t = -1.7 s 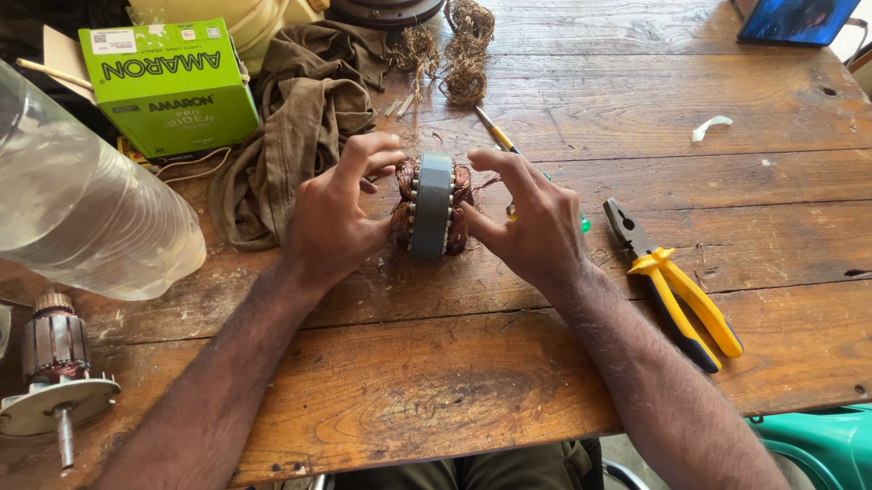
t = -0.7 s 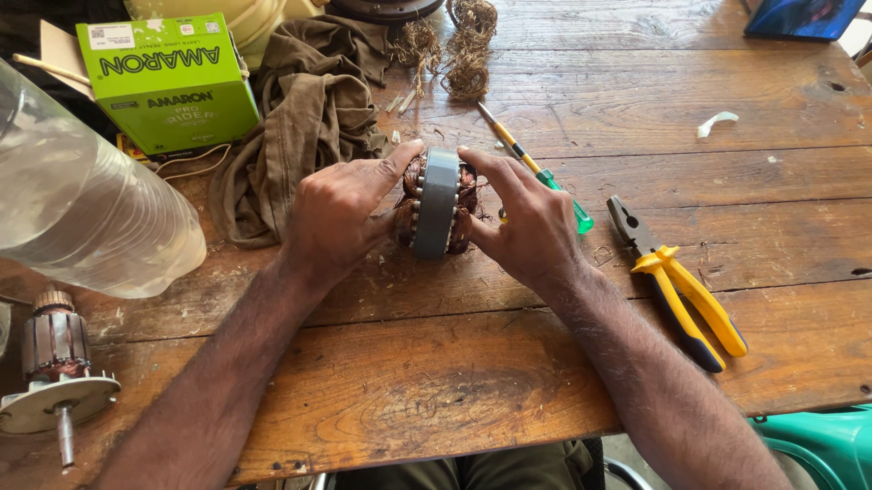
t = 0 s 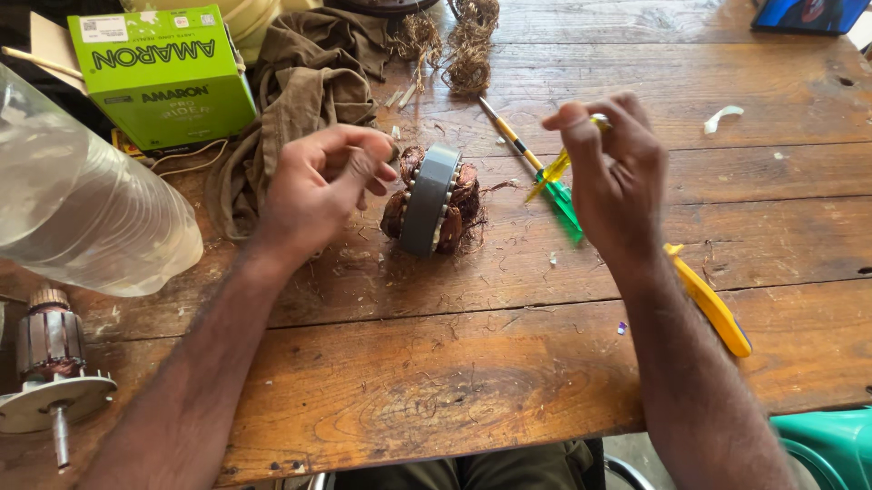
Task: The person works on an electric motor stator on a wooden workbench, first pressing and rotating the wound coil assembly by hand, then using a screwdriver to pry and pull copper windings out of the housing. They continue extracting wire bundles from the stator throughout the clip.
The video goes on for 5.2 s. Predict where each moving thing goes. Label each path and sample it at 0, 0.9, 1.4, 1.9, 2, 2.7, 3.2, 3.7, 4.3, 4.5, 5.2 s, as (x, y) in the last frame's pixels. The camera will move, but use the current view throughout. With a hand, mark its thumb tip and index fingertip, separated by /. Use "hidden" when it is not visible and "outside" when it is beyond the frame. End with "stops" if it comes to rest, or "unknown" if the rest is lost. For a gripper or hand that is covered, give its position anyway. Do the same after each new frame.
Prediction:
grey motor stator with copper windings: (431, 201) (437, 198) (436, 199) (437, 200) (437, 200) (433, 200) (436, 201) (437, 200) (438, 196) (441, 193) (423, 183)
yellow-handled screwdriver: (556, 167) (490, 239) (482, 231) (484, 229) (484, 225) (469, 244) (475, 240) (485, 226) (442, 295) (437, 297) (446, 274)
left hand: (381, 155)/(390, 139) (413, 204)/(428, 138) (426, 196)/(406, 153) (423, 204)/(426, 208) (424, 201)/(428, 198) (423, 200)/(423, 224) (422, 196)/(405, 192) (423, 201)/(407, 199) (433, 197)/(396, 175) (432, 185)/(396, 183) (401, 156)/(390, 172)
right hand: (574, 112)/(554, 125) (501, 220)/(507, 227) (487, 204)/(496, 210) (493, 194)/(508, 228) (503, 186)/(513, 222) (470, 222)/(480, 234) (480, 211)/(489, 235) (497, 184)/(496, 216) (415, 286)/(436, 280) (404, 293)/(427, 291) (413, 281)/(432, 266)

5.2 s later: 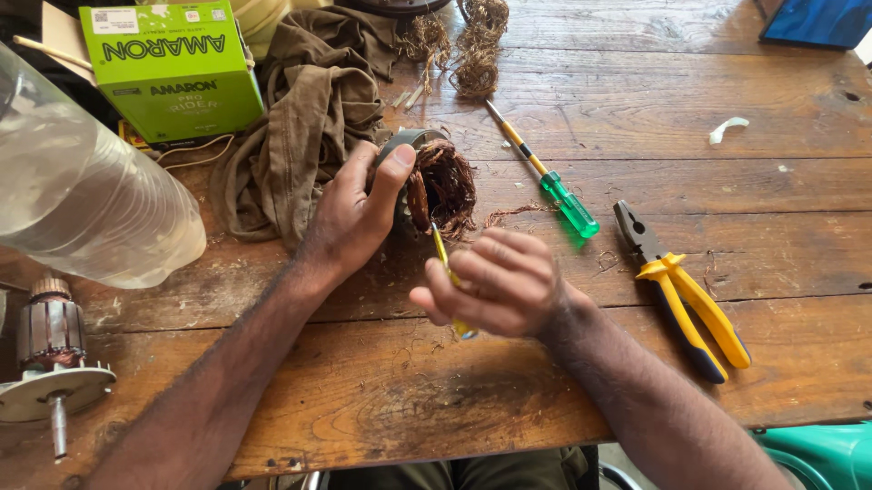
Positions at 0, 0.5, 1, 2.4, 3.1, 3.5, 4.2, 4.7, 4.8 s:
yellow-handled screwdriver: (450, 276) (462, 265) (458, 262) (446, 273) (479, 255) (507, 231) (521, 235) (527, 239) (521, 232)
left hand: (407, 157)/(395, 172) (414, 162)/(391, 164) (419, 167)/(394, 141) (413, 159)/(392, 154) (424, 177)/(395, 142) (460, 213)/(427, 138) (423, 184)/(414, 173) (408, 175)/(404, 193) (413, 181)/(404, 188)
right hand: (416, 282)/(436, 267) (436, 262)/(443, 242) (429, 257)/(423, 237) (417, 263)/(418, 237) (436, 233)/(443, 226) (461, 220)/(486, 220) (487, 205)/(500, 220) (491, 209)/(491, 200) (494, 206)/(495, 193)

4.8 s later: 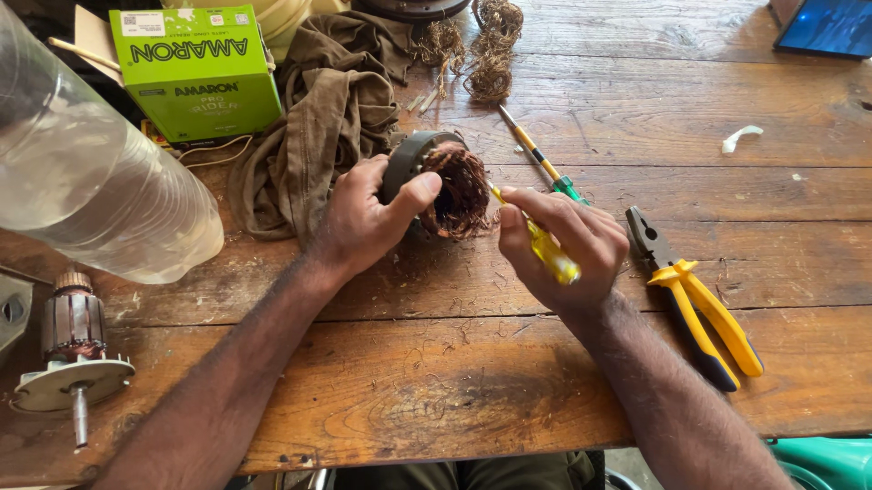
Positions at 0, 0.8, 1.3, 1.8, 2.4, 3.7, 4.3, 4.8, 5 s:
grey motor stator with copper windings: (437, 184) (438, 187) (441, 190) (456, 201) (458, 201) (435, 182) stops
yellow-handled screwdriver: (535, 235) (526, 246) (520, 249) (524, 259) (521, 258) (479, 275) (452, 243) (493, 272) (487, 269)
left hand: (428, 184)/(418, 190) (446, 198)/(443, 181) (454, 213)/(445, 178) (474, 246)/(449, 203) (476, 250)/(454, 209) (427, 178)/(420, 176) (414, 159)/(411, 190) (419, 166)/(421, 180) (420, 166)/(424, 177)
right hand: (509, 209)/(511, 197) (495, 220)/(497, 207) (486, 224)/(493, 220) (485, 226)/(494, 228) (484, 228)/(493, 232) (457, 271)/(465, 264) (440, 259)/(434, 245) (457, 256)/(459, 246) (452, 254)/(455, 248)

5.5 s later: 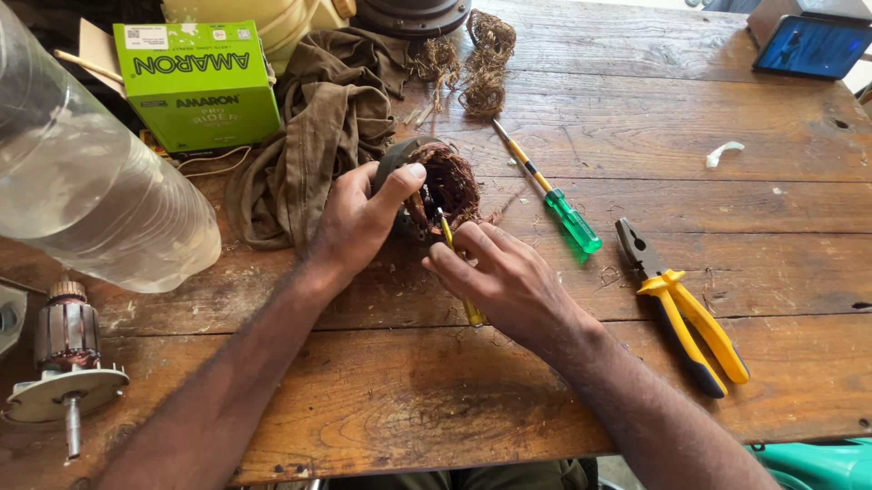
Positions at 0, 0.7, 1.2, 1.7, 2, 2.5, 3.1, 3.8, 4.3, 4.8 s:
grey motor stator with copper windings: (428, 189) (430, 191) (456, 203) (459, 205) (457, 205) (429, 191) (430, 187) (431, 185) (442, 193) (445, 195)
yellow-handled screwdriver: (458, 269) (472, 268) (508, 256) (511, 251) (507, 254) (484, 249) (482, 243) (477, 230) (484, 239) (491, 241)
left hand: (415, 171)/(402, 202) (419, 177)/(414, 194) (469, 226)/(442, 205) (472, 228)/(453, 209) (473, 230)/(464, 214) (417, 170)/(431, 190) (421, 176)/(437, 185) (431, 179)/(435, 190) (456, 218)/(445, 205) (455, 232)/(452, 202)
right hand: (436, 278)/(437, 254) (437, 259)/(442, 248) (463, 245)/(490, 239) (467, 250)/(497, 241) (466, 251)/(492, 244) (451, 259)/(456, 222) (453, 248)/(462, 227) (461, 235)/(465, 211) (465, 246)/(466, 217) (470, 243)/(469, 217)

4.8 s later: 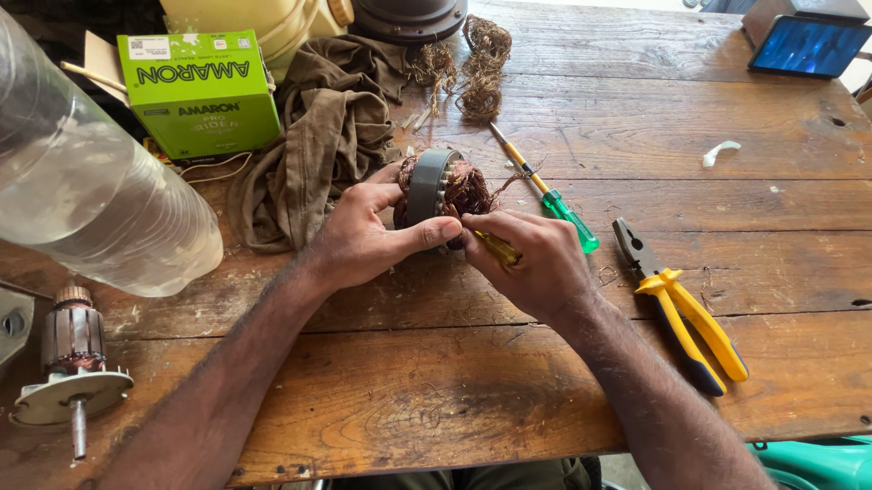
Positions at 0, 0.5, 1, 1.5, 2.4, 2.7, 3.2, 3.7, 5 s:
yellow-handled screwdriver: (488, 242) (480, 240) (481, 237) (483, 238) (501, 240) (505, 241) (497, 244) (502, 259) (507, 247)
left hand: (451, 233)/(449, 204) (449, 218)/(440, 210) (447, 212)/(448, 178) (446, 222)/(438, 212) (461, 259)/(443, 224) (457, 258)/(445, 216) (430, 201)/(434, 228) (432, 237)/(434, 237) (427, 192)/(426, 227)
right hand: (468, 244)/(466, 219) (464, 244)/(463, 220) (467, 242)/(461, 218) (468, 240)/(466, 219) (475, 225)/(498, 236) (475, 219)/(494, 229) (479, 242)/(486, 236) (480, 262)/(499, 257) (489, 246)/(516, 259)

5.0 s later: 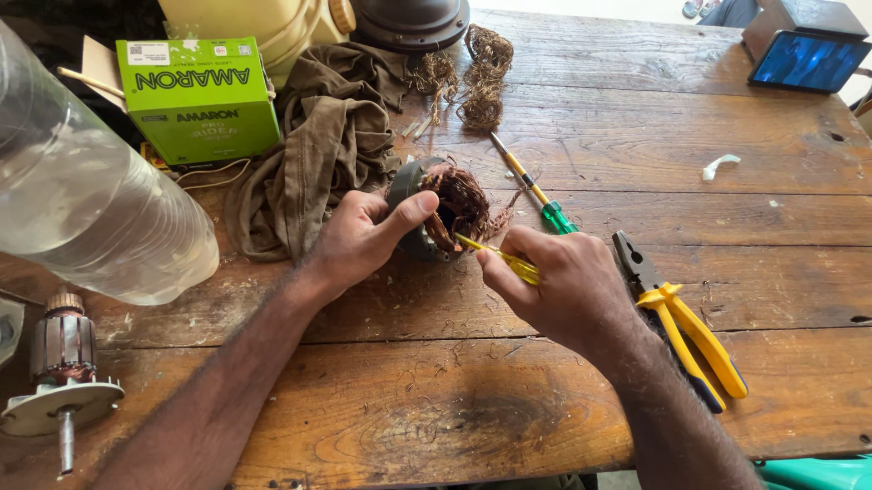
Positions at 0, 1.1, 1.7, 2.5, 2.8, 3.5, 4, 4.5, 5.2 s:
grey motor stator with copper windings: (437, 208) (437, 211) (443, 209) (441, 199) (427, 201) (442, 217) (441, 215) (431, 216) (451, 234)
yellow-handled screwdriver: (507, 260) (501, 255) (496, 255) (493, 242) (478, 242) (504, 263) (500, 265) (497, 261) (504, 284)
left hand: (426, 204)/(425, 238) (439, 221)/(431, 224) (458, 264)/(454, 224) (470, 225)/(443, 201) (449, 232)/(437, 208) (448, 245)/(441, 215) (443, 246)/(435, 236) (422, 233)/(416, 235) (449, 279)/(460, 229)
right hand: (488, 259)/(515, 272) (475, 259)/(493, 256) (473, 260)/(492, 254) (480, 248)/(494, 233) (471, 248)/(484, 245) (482, 239)/(502, 259) (477, 241)/(498, 263) (491, 237)/(499, 252) (484, 253)/(510, 283)

